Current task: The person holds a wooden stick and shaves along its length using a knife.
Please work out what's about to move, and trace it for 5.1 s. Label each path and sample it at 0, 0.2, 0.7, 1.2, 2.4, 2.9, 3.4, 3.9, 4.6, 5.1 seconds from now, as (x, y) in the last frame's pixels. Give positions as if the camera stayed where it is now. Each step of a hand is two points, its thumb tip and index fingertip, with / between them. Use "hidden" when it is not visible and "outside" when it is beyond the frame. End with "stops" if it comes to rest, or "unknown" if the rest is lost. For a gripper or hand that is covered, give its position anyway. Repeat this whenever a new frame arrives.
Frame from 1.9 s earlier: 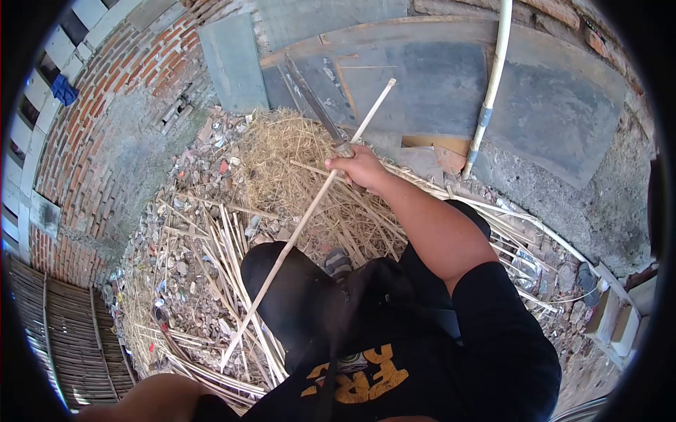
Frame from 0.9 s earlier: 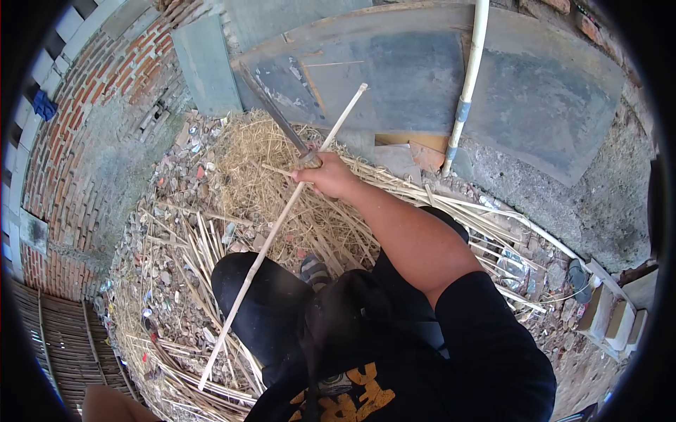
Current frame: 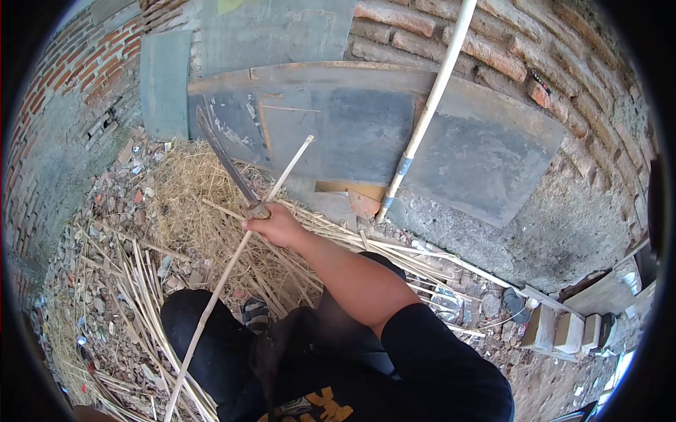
long machete knife: (232, 169) (227, 170) (209, 170) (195, 268) (234, 195) (224, 214) (229, 189) (216, 211) (215, 208) (205, 215)
long pale bamboo strip: (228, 271) (223, 276) (216, 276) (221, 276) (194, 262) (207, 282) (208, 278) (210, 277) (210, 276) (200, 271)
right hand: (244, 224)/(250, 221) (240, 225)/(248, 224) (227, 230)/(234, 226) (247, 257)/(244, 246) (257, 218)/(258, 209) (256, 230)/(257, 222) (268, 223)/(268, 214) (257, 231)/(257, 222) (256, 228)/(259, 215) (254, 234)/(248, 229)

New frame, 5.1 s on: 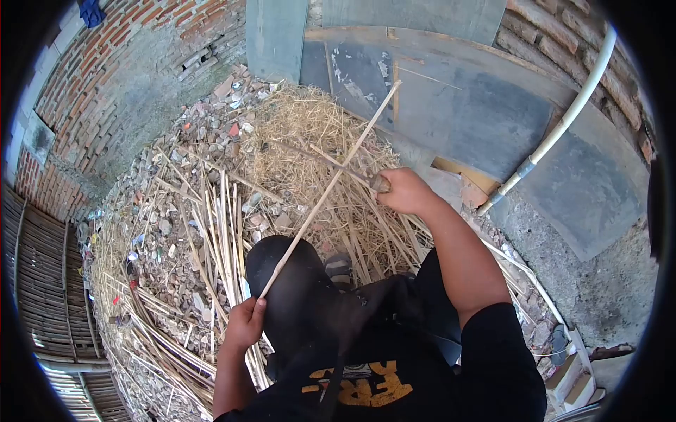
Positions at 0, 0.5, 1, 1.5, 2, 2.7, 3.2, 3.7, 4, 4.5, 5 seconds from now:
long machete knife: (333, 162) (303, 186) (307, 202) (318, 188) (308, 200) (312, 200) (323, 182) (325, 180) (306, 210) (303, 222) (309, 216)
right hand: (383, 195)/(376, 188) (361, 208)/(357, 200) (366, 215)/(364, 206) (372, 206)/(369, 198) (367, 215)/(364, 207) (370, 214)/(366, 208) (376, 211)/(371, 206) (374, 206)/(371, 201) (368, 214)/(364, 205) (363, 220)/(358, 212) (368, 212)/(362, 204)

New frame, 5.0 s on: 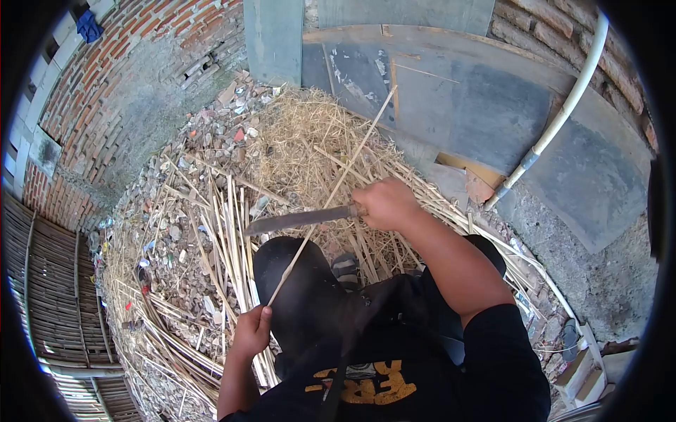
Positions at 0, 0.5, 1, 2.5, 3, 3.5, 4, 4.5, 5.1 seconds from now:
long machete knife: (309, 217) (312, 199) (316, 185) (340, 149) (335, 165) (374, 137) (368, 144) (318, 195) (346, 143)
right hand: (368, 211)/(363, 203) (373, 205)/(367, 198) (377, 202)/(371, 194) (387, 180)/(385, 170) (389, 187)/(386, 180) (401, 168)/(398, 159) (393, 177)/(391, 166) (378, 202)/(376, 193) (389, 179)/(391, 170)

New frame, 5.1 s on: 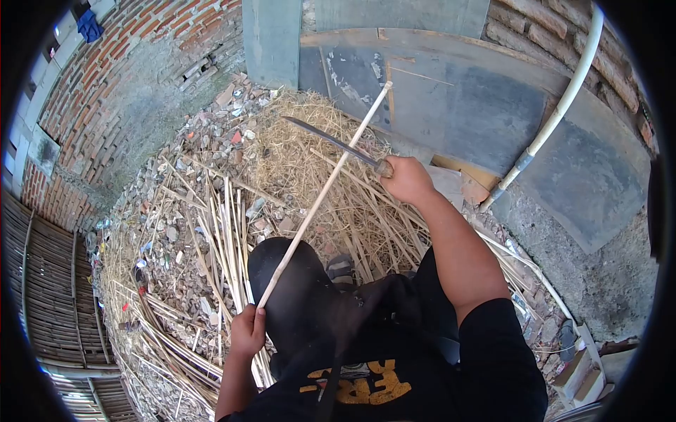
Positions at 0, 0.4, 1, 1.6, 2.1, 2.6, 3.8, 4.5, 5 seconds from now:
long machete knife: (341, 145) (326, 179) (385, 134) (355, 196) (332, 202) (347, 220) (346, 230) (350, 215) (372, 136)
long pale bamboo strip: (303, 228) (303, 226) (254, 190) (222, 181) (276, 167) (278, 183) (269, 193) hidden hidden
left hand: (261, 308)/(256, 322) (260, 310)/(255, 324) (231, 299)/(233, 312) (210, 281)/(213, 292) (225, 252)/(223, 257) (229, 244)/(226, 249) (212, 275)/(208, 275) (227, 295)/(213, 285) (276, 262)/(244, 237)
right hand: (383, 180)/(385, 171) (383, 191)/(380, 181) (401, 161)/(408, 155) (393, 212)/(395, 203) (371, 217)/(372, 208) (376, 229)/(380, 222) (380, 237)/(383, 230) (387, 225)/(389, 217) (410, 166)/(417, 153)

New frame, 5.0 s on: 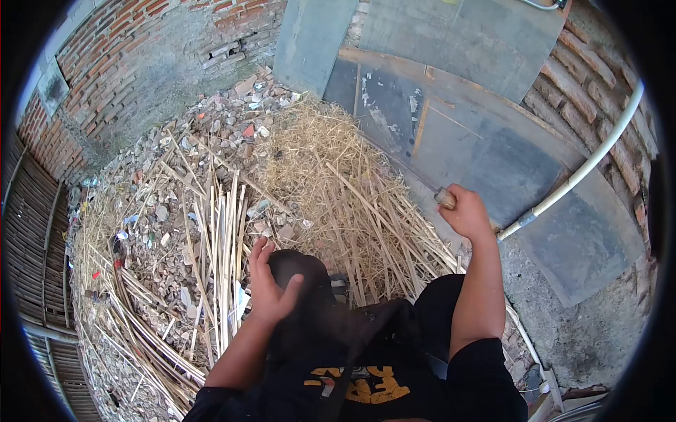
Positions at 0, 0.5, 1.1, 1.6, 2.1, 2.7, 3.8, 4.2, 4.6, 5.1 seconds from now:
long machete knife: (412, 172) (478, 258) hidden hidden hidden (482, 304) (586, 297) (484, 215) (367, 191) (350, 232)
pale bamboo strip: hidden hidden hidden hidden hidden hidden (527, 285) (356, 267) (322, 277) (313, 257)
left hand: (299, 276)/(270, 244) (294, 275)/(266, 243) (248, 220)/(258, 215) (254, 219)/(272, 218) (255, 220)/(276, 221) (283, 217)/(295, 219) (284, 246)/(280, 239) (310, 299)/(286, 258) (286, 309)/(269, 311) (283, 306)/(273, 320)
right hand: (441, 208)/(448, 198) (477, 294)/(484, 292) (462, 326)/(463, 328) (457, 329)/(463, 329) (462, 327)/(467, 325) (480, 339)/(485, 338) (578, 346)/(588, 341) (504, 287)/(515, 277) (424, 229)/(432, 211) (398, 257)/(406, 242)

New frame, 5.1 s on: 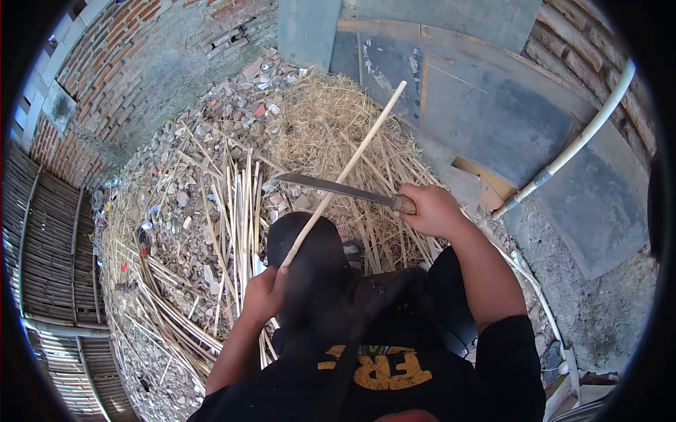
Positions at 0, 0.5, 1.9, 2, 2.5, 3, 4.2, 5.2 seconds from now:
long machete knife: (346, 191) (336, 177) (324, 202) (324, 198) (328, 198) (348, 159) (363, 150) (360, 149)
right hand: (398, 214)/(405, 199) (386, 193)/(387, 182) (378, 212)/(379, 202) (377, 211)/(377, 200) (373, 210)/(382, 195) (384, 193)/(387, 186) (386, 186)/(392, 174) (394, 185)/(393, 176)

